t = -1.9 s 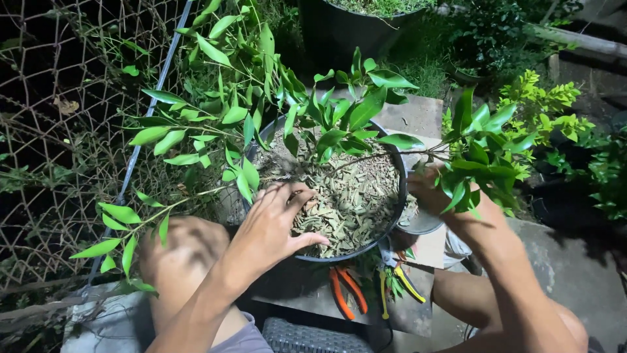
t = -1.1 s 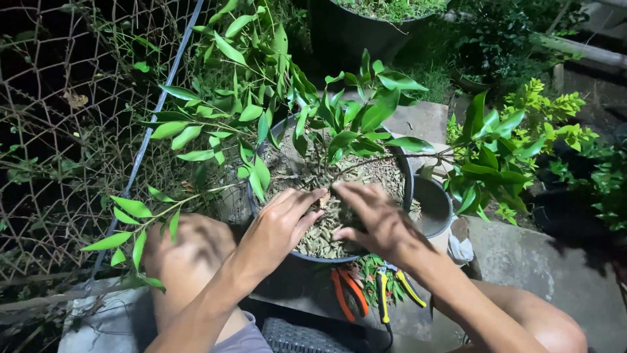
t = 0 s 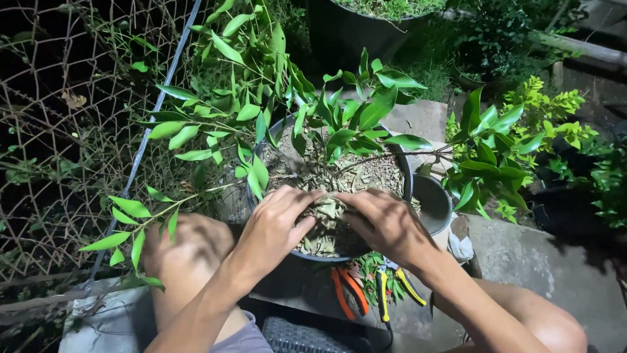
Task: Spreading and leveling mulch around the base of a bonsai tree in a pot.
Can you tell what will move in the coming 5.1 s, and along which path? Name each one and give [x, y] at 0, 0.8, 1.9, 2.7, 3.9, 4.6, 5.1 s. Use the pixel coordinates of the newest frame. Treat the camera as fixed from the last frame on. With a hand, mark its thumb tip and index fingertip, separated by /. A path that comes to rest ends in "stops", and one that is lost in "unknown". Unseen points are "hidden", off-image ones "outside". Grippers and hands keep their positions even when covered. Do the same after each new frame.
dried leaf mulch: [327, 216] [325, 216] [329, 214] [333, 209] [349, 212] [340, 211] [351, 212]
left hand: [313, 218]/[320, 195] [315, 222]/[318, 198] [319, 216]/[322, 197] [323, 227]/[330, 200] [346, 231]/[346, 201] [335, 229]/[334, 195] [340, 226]/[340, 207]
right hand: [344, 219]/[333, 199] [344, 219]/[336, 202] [350, 225]/[349, 211] [347, 217]/[347, 203] [372, 209]/[367, 189] [372, 206]/[358, 188] [382, 203]/[372, 191]

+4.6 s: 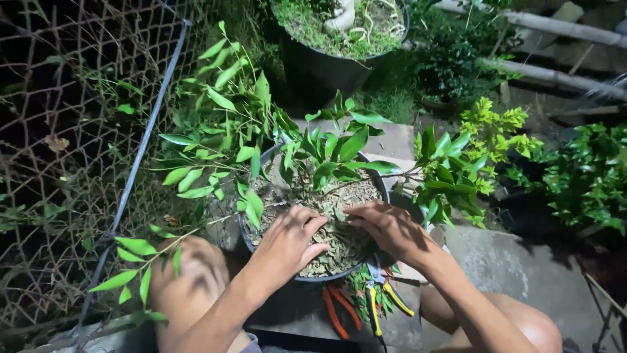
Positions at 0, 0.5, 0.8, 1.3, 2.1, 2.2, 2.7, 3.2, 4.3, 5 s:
dried leaf mulch: [331, 233] [341, 234] [341, 236] [323, 234] [310, 242] [310, 243] [318, 237] stops
left hand: [327, 250]/[324, 219] [332, 248]/[331, 230] [326, 245]/[327, 228] [201, 249]/[202, 266] [304, 257]/[296, 224] [306, 249]/[301, 223] [305, 262]/[283, 216] [308, 244]/[306, 217] [311, 250]/[306, 217] [313, 242]/[309, 219]
right hand: [360, 227]/[345, 212] [368, 223]/[358, 213] [408, 208]/[405, 198] [395, 210]/[362, 204] [320, 261]/[309, 219] [324, 254]/[310, 219] [345, 262]/[344, 210] [339, 231]/[326, 209] [333, 235]/[331, 217] [335, 236]/[331, 222]

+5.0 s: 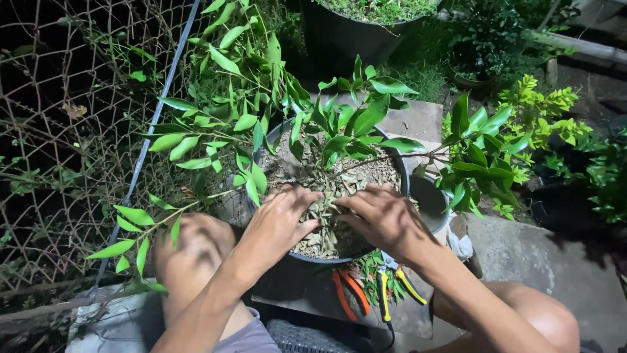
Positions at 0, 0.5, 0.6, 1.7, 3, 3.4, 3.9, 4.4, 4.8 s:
dried leaf mulch: [325, 216] [322, 217] [324, 214] [320, 218] [344, 215] stops
left hand: [319, 224]/[316, 199] [309, 215]/[307, 190] [318, 220]/[310, 190] [206, 225]/[200, 223] [334, 223]/[334, 204] [333, 224]/[337, 205] [335, 225]/[334, 212] [337, 229]/[338, 218] [335, 230]/[337, 217]
right hand: [344, 218]/[340, 204] [343, 223]/[342, 199] [344, 221]/[341, 202] [341, 202]/[342, 195] [361, 209]/[365, 203] [362, 199]/[366, 193] [365, 200]/[365, 187] [371, 198]/[369, 189] [416, 192]/[416, 191]

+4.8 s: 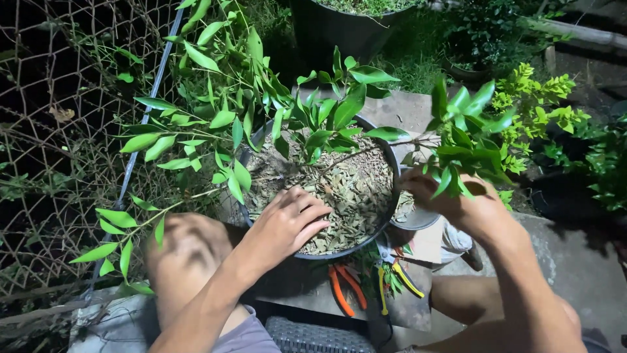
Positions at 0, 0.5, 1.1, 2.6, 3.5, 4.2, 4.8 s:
dried leaf mulch: [339, 210] [329, 212] [316, 212] stops
left hand: [327, 225]/[328, 212] [311, 225]/[312, 203] [294, 231]/[282, 187] [306, 236]/[292, 187] [306, 215]/[309, 201] [313, 226]/[310, 205] [311, 242]/[303, 193]
right hand: [406, 185]/[407, 184] [351, 240]/[343, 188] [338, 235]/[338, 179] [346, 230]/[343, 193] [329, 225]/[322, 198] [335, 210]/[328, 196] [340, 235]/[333, 195]

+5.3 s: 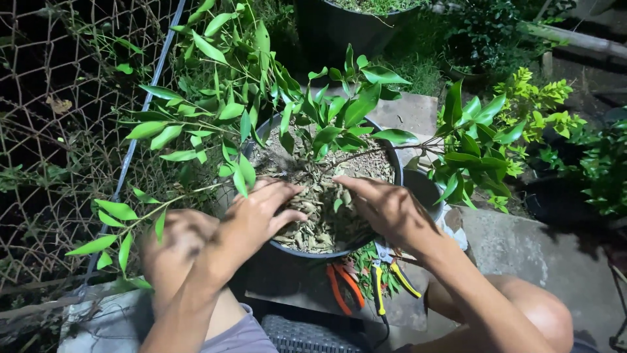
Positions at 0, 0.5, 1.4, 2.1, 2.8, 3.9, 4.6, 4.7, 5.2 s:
dried leaf mulch: [319, 212] [317, 211] [322, 212] [324, 211] [324, 210] [329, 211] [336, 210] stops
left hand: [302, 219]/[298, 187] [302, 227]/[296, 200] [306, 223]/[299, 192] [317, 229]/[315, 196] [320, 231]/[308, 187] [312, 214]/[312, 197] [319, 227]/[315, 197] stops
right hand: [361, 195]/[343, 173] [356, 203]/[353, 175] [350, 201]/[352, 188] [338, 218]/[342, 197] [345, 227]/[349, 206] [351, 219]/[355, 200] [373, 197]/[368, 185] [374, 197]/[369, 185] [380, 199]/[374, 189]

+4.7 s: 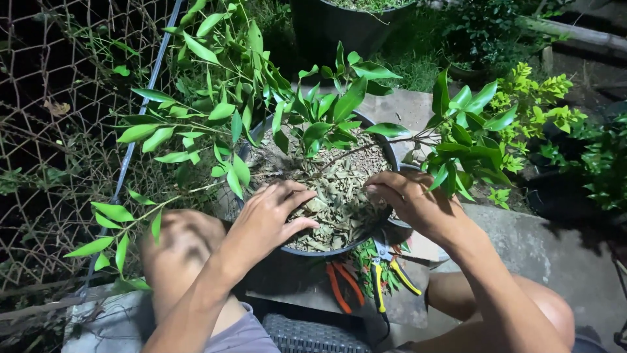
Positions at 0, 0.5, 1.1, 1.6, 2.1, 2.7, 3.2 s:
dried leaf mulch: [333, 208] [334, 209] [334, 206] [325, 213] [317, 211] [313, 210] [312, 210]
left hand: [316, 225]/[313, 196] [317, 227]/[314, 197] [316, 229]/[313, 192] [316, 222]/[319, 205] [295, 245]/[298, 200] [291, 227]/[293, 188] [301, 208]/[302, 195]
right hand: [371, 195]/[365, 182] [376, 197]/[371, 187] [438, 194]/[447, 168] [333, 212]/[329, 183] [354, 222]/[346, 199] [342, 227]/[339, 182] [325, 239]/[321, 188]

